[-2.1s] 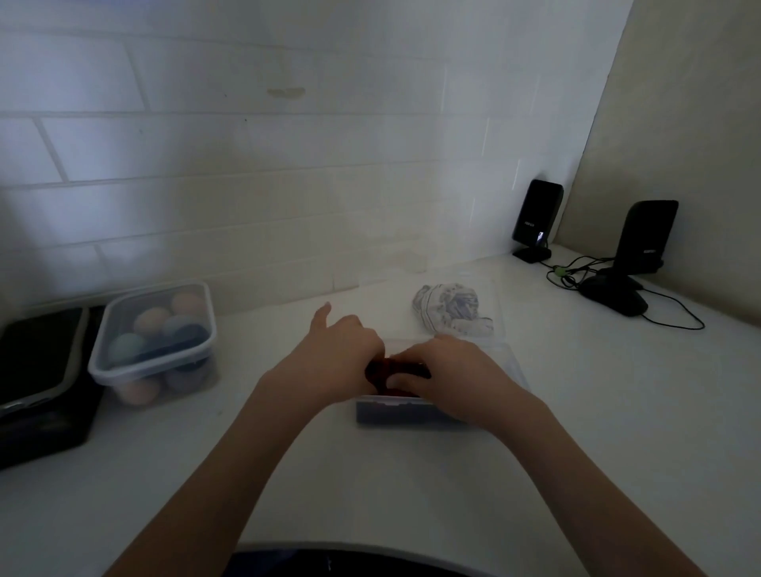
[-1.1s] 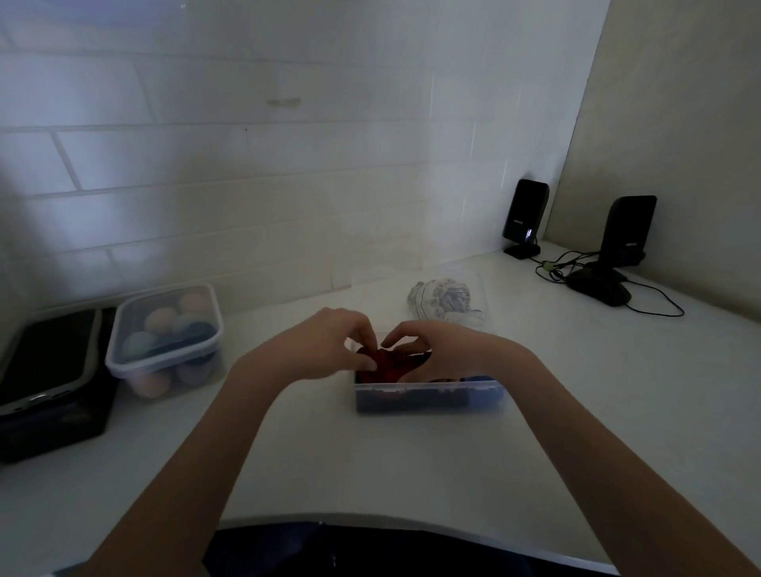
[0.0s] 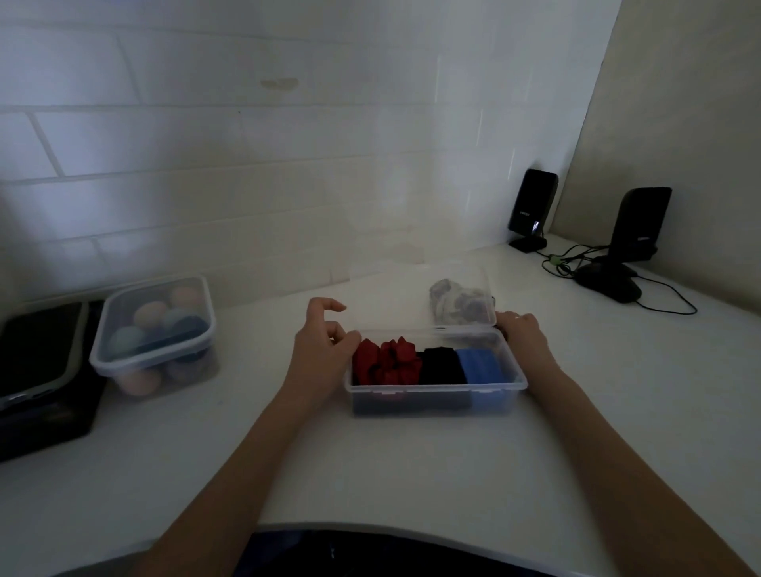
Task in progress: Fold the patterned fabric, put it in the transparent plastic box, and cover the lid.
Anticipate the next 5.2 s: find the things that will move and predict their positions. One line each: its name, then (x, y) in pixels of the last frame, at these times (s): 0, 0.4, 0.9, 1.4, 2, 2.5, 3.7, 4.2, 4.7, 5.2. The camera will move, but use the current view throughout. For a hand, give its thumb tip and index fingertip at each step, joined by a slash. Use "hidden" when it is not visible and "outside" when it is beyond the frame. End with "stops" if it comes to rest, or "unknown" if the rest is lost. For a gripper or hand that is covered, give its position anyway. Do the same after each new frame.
cream patterned fabric scrunchie: (461, 305) (526, 318) (550, 307) (533, 295) (497, 286) (492, 293) (452, 335) (460, 348) (463, 357) (467, 367)
left hand: (351, 330)/(344, 307) (349, 325)/(342, 308) (545, 333)/(529, 300) (490, 267)/(508, 271) (472, 220)/(491, 217) (505, 302)/(506, 310) (433, 324)/(449, 309) (447, 365)/(455, 326) (444, 375)/(457, 333) (451, 383)/(448, 340)
right hand: (496, 336)/(488, 335) (548, 282)/(543, 316) (590, 271)/(530, 264) (586, 279)/(573, 290) (547, 277)/(540, 311) (529, 299)/(537, 298) (487, 330)/(460, 318) (494, 344)/(473, 324) (480, 361)/(448, 316) (485, 381)/(468, 347)

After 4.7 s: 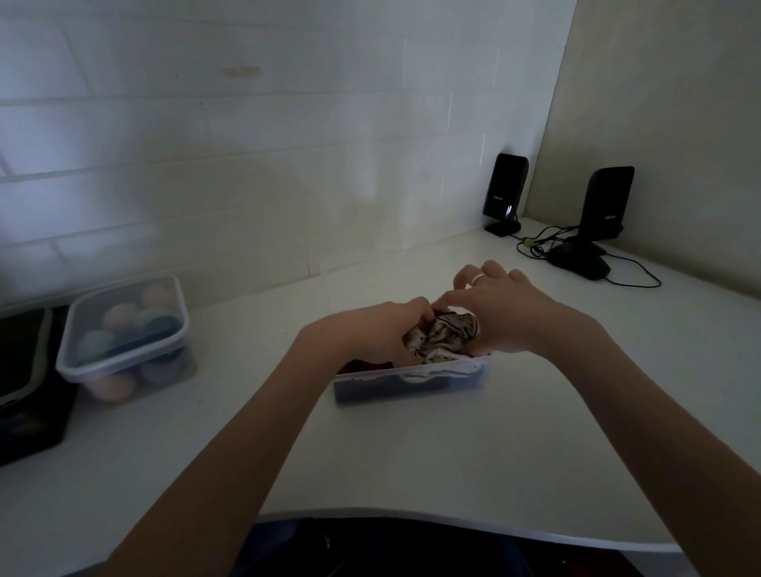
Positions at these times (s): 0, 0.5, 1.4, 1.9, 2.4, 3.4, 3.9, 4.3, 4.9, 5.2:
red fabric scrunchie: (359, 368) (359, 368) (359, 368) (359, 368) (359, 368) (359, 368) (359, 368) (359, 368) (359, 368) (310, 356)
cream patterned fabric scrunchie: (441, 340) (446, 347) (443, 350) (442, 353) (441, 353) (435, 355) (435, 355) (435, 355) (435, 355) (381, 344)
transparent plastic box with hinged lid: (411, 369) (411, 369) (411, 369) (411, 369) (411, 369) (413, 358) (416, 358) (413, 359) (406, 351) (377, 341)
left hand: (423, 359)/(435, 317) (430, 366)/(426, 324) (421, 369)/(421, 332) (425, 338)/(427, 328) (403, 355)/(407, 352) (305, 295)/(351, 311) (360, 359)/(365, 319) (361, 364)/(365, 325) (382, 368)/(389, 339) (359, 376)/(361, 345)
right hand: (457, 343)/(425, 301) (464, 362)/(446, 330) (467, 364)/(446, 324) (449, 334)/(445, 318) (465, 358)/(444, 335) (485, 282)/(456, 291) (474, 333)/(459, 301) (476, 328)/(452, 316) (430, 351)/(424, 330) (398, 349)/(392, 327)

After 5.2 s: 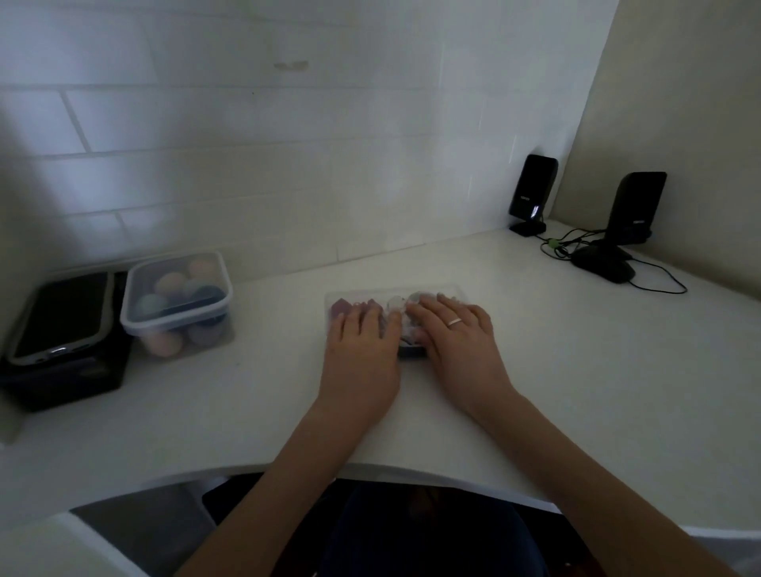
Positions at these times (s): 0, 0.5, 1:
red fabric scrunchie: (354, 309) (248, 281) (224, 255)
cream patterned fabric scrunchie: (410, 313) (311, 267) (273, 243)
transparent plastic box with hinged lid: (401, 321) (304, 295) (282, 271)
left hand: (383, 351)/(386, 324) (302, 290)/(295, 270) (279, 271)/(275, 256)
right hand: (420, 329)/(415, 310) (327, 298)/(316, 275) (301, 270)/(296, 255)

